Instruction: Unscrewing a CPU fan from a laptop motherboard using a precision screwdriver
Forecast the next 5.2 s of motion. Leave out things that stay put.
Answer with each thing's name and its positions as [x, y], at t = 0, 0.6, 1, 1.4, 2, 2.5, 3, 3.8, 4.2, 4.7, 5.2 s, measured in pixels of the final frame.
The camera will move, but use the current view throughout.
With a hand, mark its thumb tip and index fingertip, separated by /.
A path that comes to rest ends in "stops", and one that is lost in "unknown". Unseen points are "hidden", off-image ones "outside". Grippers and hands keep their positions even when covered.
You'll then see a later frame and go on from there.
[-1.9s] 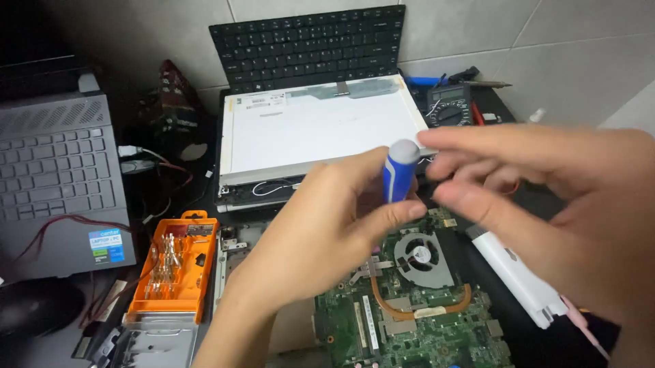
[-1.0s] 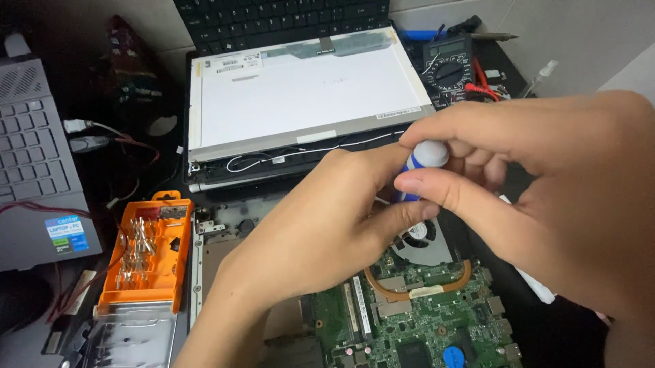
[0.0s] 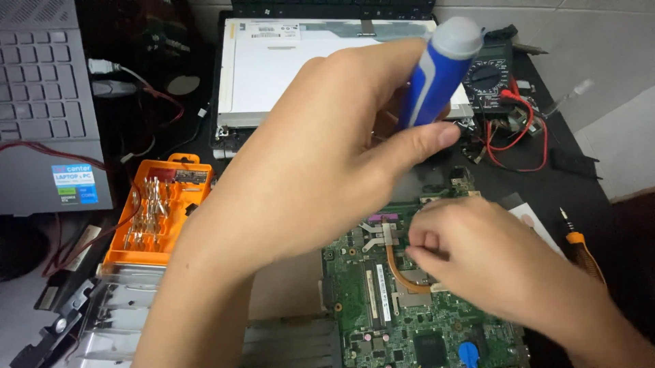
blue and grey precision screwdriver: [430, 92] [440, 90] [447, 94] [449, 113] [388, 214] [349, 262] [338, 292] stops
left hand: [447, 131]/[392, 131] [447, 134]/[401, 138] [460, 132]/[420, 139] [453, 153]/[422, 161] [436, 246]/[425, 242] [398, 262]/[391, 261] [379, 273]/[378, 293] [379, 273]/[380, 292] [377, 274]/[380, 290] [379, 271]/[379, 290] [384, 275]/[382, 289]
right hand: [419, 248]/[434, 262] [408, 262]/[440, 261] [423, 249]/[433, 259] [416, 261]/[431, 264] [417, 255]/[427, 265] [436, 257]/[432, 257] [426, 255]/[423, 255] [428, 255]/[427, 255] [426, 256]/[424, 254] [428, 253]/[425, 252] [426, 251]/[416, 245]

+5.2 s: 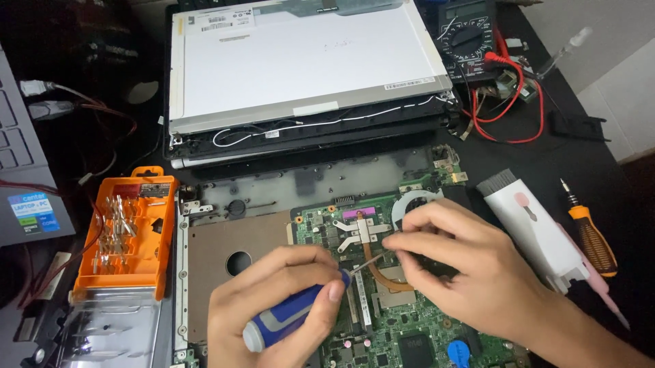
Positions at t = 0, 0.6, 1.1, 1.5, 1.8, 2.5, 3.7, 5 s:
blue and grey precision screwdriver: [295, 310] [278, 298] [278, 297] [279, 296] [278, 297] [279, 296] [275, 288] [274, 288]
left hand: [340, 285]/[344, 298] [325, 265]/[326, 289] [326, 265]/[326, 295] [326, 265]/[325, 289] [325, 265]/[326, 288] [329, 269]/[326, 290] [319, 260]/[327, 275] [320, 258]/[324, 280]
right hand: [400, 247]/[387, 241] [397, 248]/[389, 241] [405, 248]/[396, 246] [404, 253]/[400, 252] [403, 253]/[401, 252] [406, 249]/[400, 248] stops

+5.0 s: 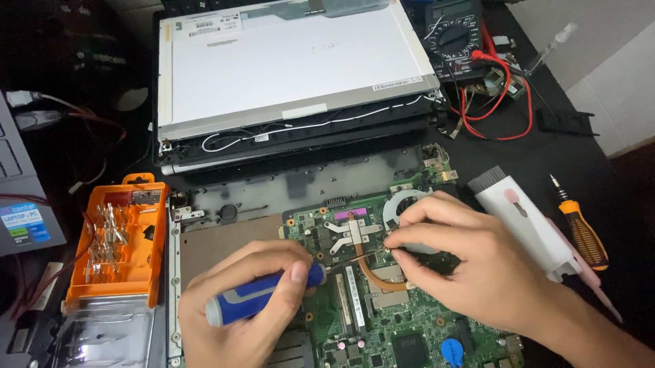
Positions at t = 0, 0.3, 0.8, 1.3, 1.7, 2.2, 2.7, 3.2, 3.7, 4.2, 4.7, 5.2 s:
right hand: [397, 251]/[387, 245] [396, 251]/[388, 245] [392, 249]/[389, 245] [391, 248]/[390, 249] [393, 252]/[390, 249] [394, 252]/[389, 249] [393, 252]/[390, 251] [394, 252]/[390, 251] [391, 250]/[390, 251] [389, 257]/[405, 272] [407, 222]/[402, 222] [400, 229]/[393, 229]

